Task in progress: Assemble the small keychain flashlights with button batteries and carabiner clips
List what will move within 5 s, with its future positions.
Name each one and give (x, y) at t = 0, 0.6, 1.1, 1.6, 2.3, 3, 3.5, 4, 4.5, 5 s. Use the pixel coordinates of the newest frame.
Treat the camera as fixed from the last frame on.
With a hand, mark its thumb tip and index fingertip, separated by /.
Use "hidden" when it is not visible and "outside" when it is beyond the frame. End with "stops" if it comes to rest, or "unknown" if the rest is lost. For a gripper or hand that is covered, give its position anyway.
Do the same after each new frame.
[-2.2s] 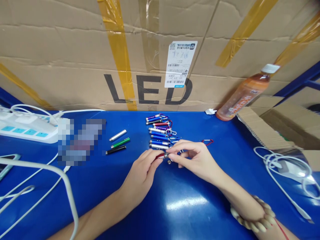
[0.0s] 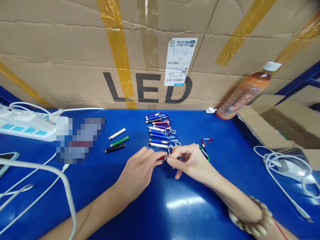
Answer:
small metal end cap: (166, 158) (165, 155) (167, 162) (168, 162) (168, 160) (165, 156) (167, 165) (165, 161) (163, 160) (162, 159)
left hand: (159, 158)/(166, 155) (157, 155)/(167, 152) (162, 160)/(168, 164) (160, 160)/(162, 168) (162, 161)/(169, 155) (159, 157)/(167, 157) (162, 164)/(164, 170) (158, 160)/(162, 166) (157, 159)/(168, 155) (157, 159)/(167, 155)
right hand: (164, 166)/(168, 165) (164, 161)/(166, 155) (170, 163)/(169, 168) (166, 164)/(170, 170) (166, 166)/(172, 163) (166, 161)/(168, 156) (168, 165)/(170, 172) (159, 166)/(171, 167) (162, 159)/(169, 164) (165, 162)/(162, 159)

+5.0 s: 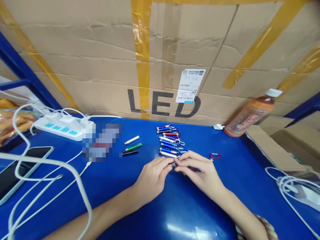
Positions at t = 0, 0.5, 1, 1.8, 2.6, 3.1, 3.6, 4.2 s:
red flashlight body: (170, 165) (171, 170) (171, 169) (170, 168) (172, 172) (166, 160) (165, 164) (169, 167)
small metal end cap: (174, 165) (175, 171) (175, 169) (191, 166) hidden hidden hidden hidden
silver button battery: hidden hidden hidden hidden hidden hidden (173, 170) (176, 165)
left hand: (169, 165)/(178, 163) (170, 170)/(172, 175) (170, 166)/(174, 168) (173, 168)/(178, 166) (172, 172)/(174, 172) (167, 161)/(168, 159) (168, 164)/(167, 162) (170, 168)/(173, 167)
right hand: (177, 168)/(174, 165) (174, 174)/(177, 177) (172, 167)/(179, 174) (189, 161)/(191, 162) (182, 171)/(180, 173) (175, 169)/(171, 169) (175, 175)/(176, 174) (178, 168)/(177, 170)

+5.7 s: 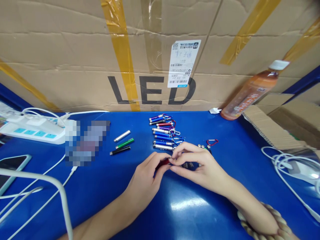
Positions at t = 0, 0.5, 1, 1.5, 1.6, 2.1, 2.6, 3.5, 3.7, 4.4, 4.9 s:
red flashlight body: (165, 162) (157, 158) (162, 160) (163, 163) (161, 161) (160, 157) (161, 158) (165, 159) (165, 160) (164, 160) (168, 167)
small metal end cap: hidden hidden hidden hidden hidden hidden (185, 158) (177, 154) (173, 159) (171, 160) (174, 168)
silver button battery: hidden (179, 165) (177, 167) (171, 163) hidden hidden hidden hidden hidden hidden hidden
left hand: (167, 163)/(172, 160) (162, 155)/(164, 152) (166, 161)/(169, 157) (167, 163)/(170, 158) (165, 160)/(169, 157) (162, 157)/(167, 155) (164, 158)/(168, 156) (165, 160)/(171, 159) (166, 162)/(171, 162) (165, 160)/(172, 159) (167, 166)/(169, 175)
right hand: (174, 166)/(172, 168) (181, 169)/(180, 167) (181, 168)/(177, 167) (175, 165)/(169, 163) (175, 164)/(167, 160) (173, 165)/(169, 158) (185, 160)/(185, 160) (179, 156)/(173, 150) (177, 157)/(171, 154) (175, 164)/(172, 160) (175, 165)/(177, 175)

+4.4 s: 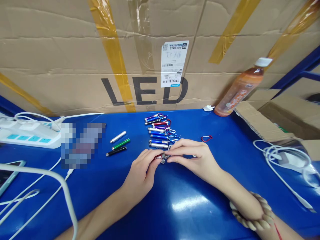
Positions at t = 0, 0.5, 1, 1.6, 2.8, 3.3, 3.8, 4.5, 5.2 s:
red flashlight body: (158, 157) (163, 164) (162, 160) (157, 156) (164, 164) (167, 169) (160, 160) (163, 163) (161, 161)
small metal end cap: (165, 157) (168, 164) (167, 157) hidden hidden hidden hidden hidden hidden
small metal end cap: hidden hidden hidden hidden (171, 163) (172, 168) (165, 159) (168, 164) (165, 161)
left hand: (159, 157)/(166, 156) (162, 164)/(164, 171) (160, 161)/(168, 159) (159, 155)/(165, 151) (164, 164)/(168, 165) (167, 169)/(171, 171) (161, 160)/(169, 159) (162, 162)/(171, 164) (160, 161)/(166, 160)
right hand: (169, 160)/(165, 156) (169, 162)/(171, 171) (161, 164)/(173, 166) (176, 161)/(178, 159) (172, 166)/(171, 148) (172, 171)/(169, 151) (166, 163)/(168, 155) (169, 165)/(168, 167) (163, 162)/(170, 167)

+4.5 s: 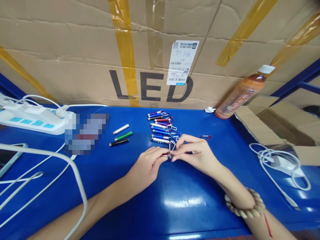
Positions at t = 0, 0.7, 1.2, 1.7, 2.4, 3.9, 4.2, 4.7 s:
small metal end cap: hidden hidden hidden (178, 154) (173, 152) (171, 157) (170, 154) (169, 151)
left hand: (164, 154)/(172, 157) (163, 153)/(168, 153) (163, 151)/(169, 147) (164, 150)/(169, 147) (166, 154)/(173, 151) (165, 156)/(168, 162) (164, 154)/(169, 157) (164, 151)/(171, 151)
right hand: (171, 157)/(170, 158) (166, 153)/(171, 159) (177, 143)/(182, 148) (180, 156)/(181, 153) (175, 152)/(175, 151) (169, 158)/(175, 164) (168, 157)/(176, 161) (172, 154)/(171, 150)

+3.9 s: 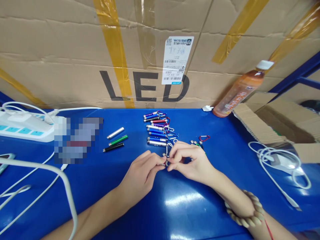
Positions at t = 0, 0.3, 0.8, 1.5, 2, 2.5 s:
red flashlight body: (163, 164) (163, 163) (159, 158) (161, 163) (161, 161) (161, 158)
small metal end cap: (167, 163) (166, 161) (164, 157) (165, 163) hidden hidden
left hand: (161, 162)/(164, 169) (160, 161)/(165, 163) (159, 157)/(167, 156) (160, 162)/(163, 167) (159, 160)/(162, 163) (159, 158)/(166, 152)
right hand: (165, 165)/(171, 171) (163, 165)/(173, 167) (167, 161)/(166, 157) (161, 164)/(173, 167) (159, 163)/(169, 166) (160, 161)/(170, 164)

